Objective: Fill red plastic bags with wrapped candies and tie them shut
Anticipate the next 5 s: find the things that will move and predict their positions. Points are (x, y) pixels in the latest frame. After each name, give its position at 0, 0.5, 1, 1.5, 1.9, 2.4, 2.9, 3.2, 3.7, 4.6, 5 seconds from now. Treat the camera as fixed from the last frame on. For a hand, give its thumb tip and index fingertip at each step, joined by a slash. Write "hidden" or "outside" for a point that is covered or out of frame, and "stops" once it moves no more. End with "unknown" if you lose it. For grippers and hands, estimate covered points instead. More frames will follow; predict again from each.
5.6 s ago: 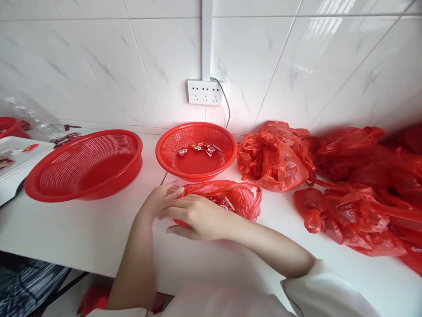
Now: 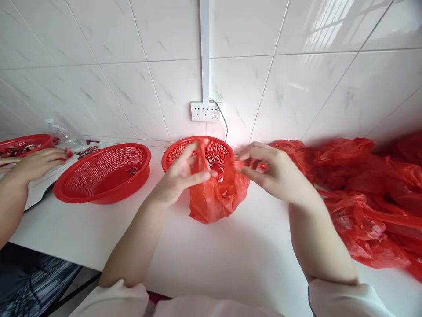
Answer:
red plastic bag with candies: (216, 192) (214, 211) (212, 194) (213, 194) (215, 194) (213, 194) (223, 203) (223, 211) (227, 212) (376, 202) hidden
left hand: (210, 174)/(211, 149) (223, 162)/(224, 169) (217, 186)/(224, 180) (203, 188)/(208, 182) (205, 189)/(207, 187) (188, 191)/(186, 193) (191, 211)/(192, 193) (214, 212)/(217, 198) (216, 208)/(220, 207) (214, 202)/(217, 201) (215, 201)/(218, 201)
right hand: (242, 168)/(238, 167) (228, 174)/(223, 169) (232, 186)/(225, 182) (225, 176)/(225, 178) (225, 179)/(224, 175) (242, 174)/(239, 176) (255, 180)/(249, 176) (221, 214)/(219, 198) (233, 207)/(225, 207) (364, 174)/(365, 172) (352, 134)/(355, 136)

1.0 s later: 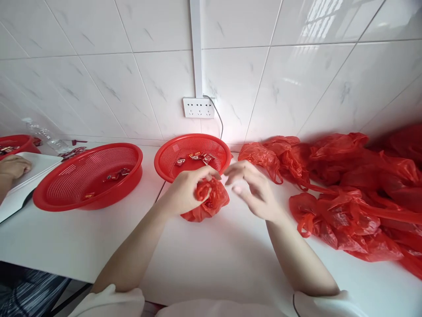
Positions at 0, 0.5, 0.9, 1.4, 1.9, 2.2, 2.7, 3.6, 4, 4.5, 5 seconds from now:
red plastic bag with candies: (207, 199) (208, 199) (211, 199) (209, 198) (220, 206) (219, 214) (223, 215) (372, 199) hidden hidden hidden
red plastic bag: hidden hidden hidden hidden hidden hidden hidden hidden hidden (268, 149) (282, 136)
left hand: (213, 190)/(220, 183) (198, 192)/(203, 186) (200, 193)/(202, 191) (181, 195)/(179, 198) (186, 217)/(187, 197) (210, 215)/(213, 200) (213, 211)/(217, 210) (211, 203)/(214, 203) (211, 203)/(214, 203) (211, 203)/(214, 203) (212, 203)/(215, 198)
right hand: (229, 191)/(221, 186) (221, 179)/(221, 180) (221, 182)/(220, 177) (239, 176)/(236, 177) (252, 181)/(246, 176) (218, 218)/(216, 200) (230, 209)/(221, 209) (361, 171)/(362, 169) (349, 130)/(351, 132) (264, 154)/(267, 151) (294, 127)/(291, 129)

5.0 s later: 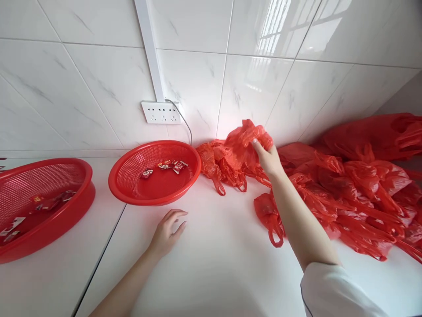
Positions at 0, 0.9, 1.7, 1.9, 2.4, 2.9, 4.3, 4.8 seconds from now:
red plastic colander basket: (155, 173) (155, 173) (155, 173) (155, 173) (155, 173) (155, 173) (151, 162) (166, 159)
red plastic bag: (245, 145) (180, 249) (181, 242) (178, 255) (172, 252) (185, 246) (178, 245) (178, 245)
dark red wrapped candy: hidden hidden hidden hidden hidden hidden (177, 204) (189, 215)
left hand: (183, 223)/(187, 217) (118, 233)/(140, 232) (163, 241)/(158, 228) (179, 258)/(172, 248) (158, 245)/(151, 245) (166, 263)/(187, 231) (165, 217)/(168, 210) (170, 221)/(177, 207)
right hand: (254, 137)/(252, 138) (219, 233)/(219, 243) (216, 236)/(226, 232) (202, 240)/(206, 243) (211, 245)/(210, 253) (209, 246)/(194, 220) (201, 204)/(194, 202) (190, 220)/(181, 213)

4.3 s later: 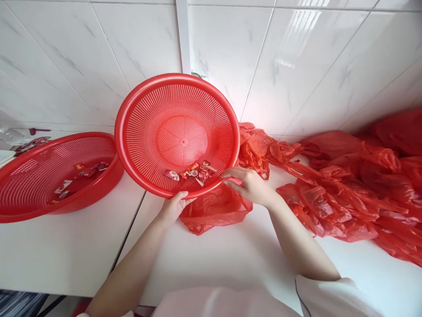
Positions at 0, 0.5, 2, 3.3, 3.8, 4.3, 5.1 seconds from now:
red plastic colander basket: (177, 137) (190, 136) (199, 144) (205, 135) (197, 135) (196, 135) (203, 136)
red and gold wrapped candy: hidden hidden hidden (203, 176) (203, 176) (203, 176) (212, 183)
red patterned wrapped candy: hidden hidden hidden (214, 180) (219, 180) (223, 204) hidden
red and white wrapped candy: hidden (209, 170) (215, 185) (216, 209) stops
dark red wrapped candy: (200, 180) (212, 191) (209, 209) stops
left hand: (189, 190)/(192, 185) (195, 194)/(201, 183) (195, 197)/(201, 189) (195, 197)/(200, 187) (192, 195)/(197, 183) (192, 194)/(196, 187) (193, 196)/(198, 187)
right hand: (228, 182)/(220, 179) (215, 196)/(206, 189) (215, 182)/(210, 182) (218, 183)/(213, 175) (222, 182)/(216, 169) (219, 194)/(213, 192) (220, 181)/(213, 178)

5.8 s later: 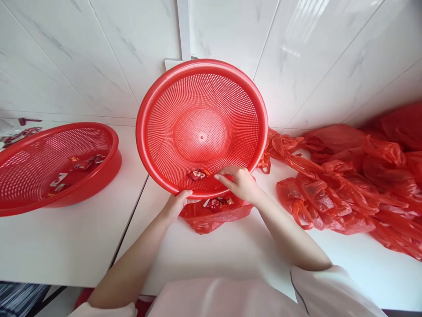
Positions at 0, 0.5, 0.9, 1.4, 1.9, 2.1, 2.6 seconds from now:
red plastic colander basket: (202, 130) (202, 128) (186, 123) (186, 124) (212, 134) (197, 134) (181, 126)
dark red and white wrapped candy: (197, 175) (197, 175) (197, 175) (197, 175) (209, 186) (214, 191) (219, 182)
small orange-red wrapped candy: (207, 173) (222, 171) (223, 170) (219, 181) (212, 197) (209, 203) (209, 203)
left hand: (194, 190)/(199, 179) (193, 190)/(198, 180) (187, 185)/(192, 176) (188, 185)/(192, 174) (197, 193)/(202, 181) (192, 188)/(198, 180) (184, 183)/(187, 178)
right hand: (216, 177)/(215, 180) (221, 175)/(216, 164) (227, 170)/(222, 159) (220, 180)/(218, 186) (208, 203)/(200, 183) (211, 192)/(204, 188) (219, 180)/(213, 178)

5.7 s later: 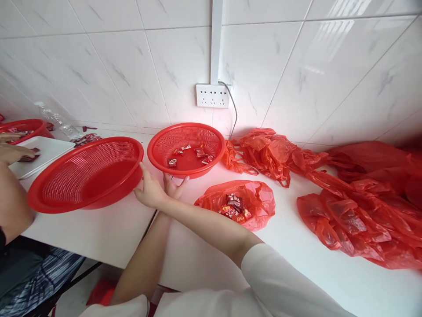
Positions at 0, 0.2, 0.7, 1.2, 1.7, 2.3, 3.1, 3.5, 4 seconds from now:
red plastic colander basket: (87, 173) (110, 169) stops
red plastic bag: (236, 205) (236, 205) (237, 208) (262, 195) (265, 196) (267, 210) (254, 187) (259, 192) (265, 195)
right hand: (133, 192)/(138, 167) (142, 226)/(135, 217) (266, 207)/(262, 198) (355, 154)/(365, 149) (289, 173)/(289, 168) (259, 179)/(250, 171) outside/(387, 216) unknown

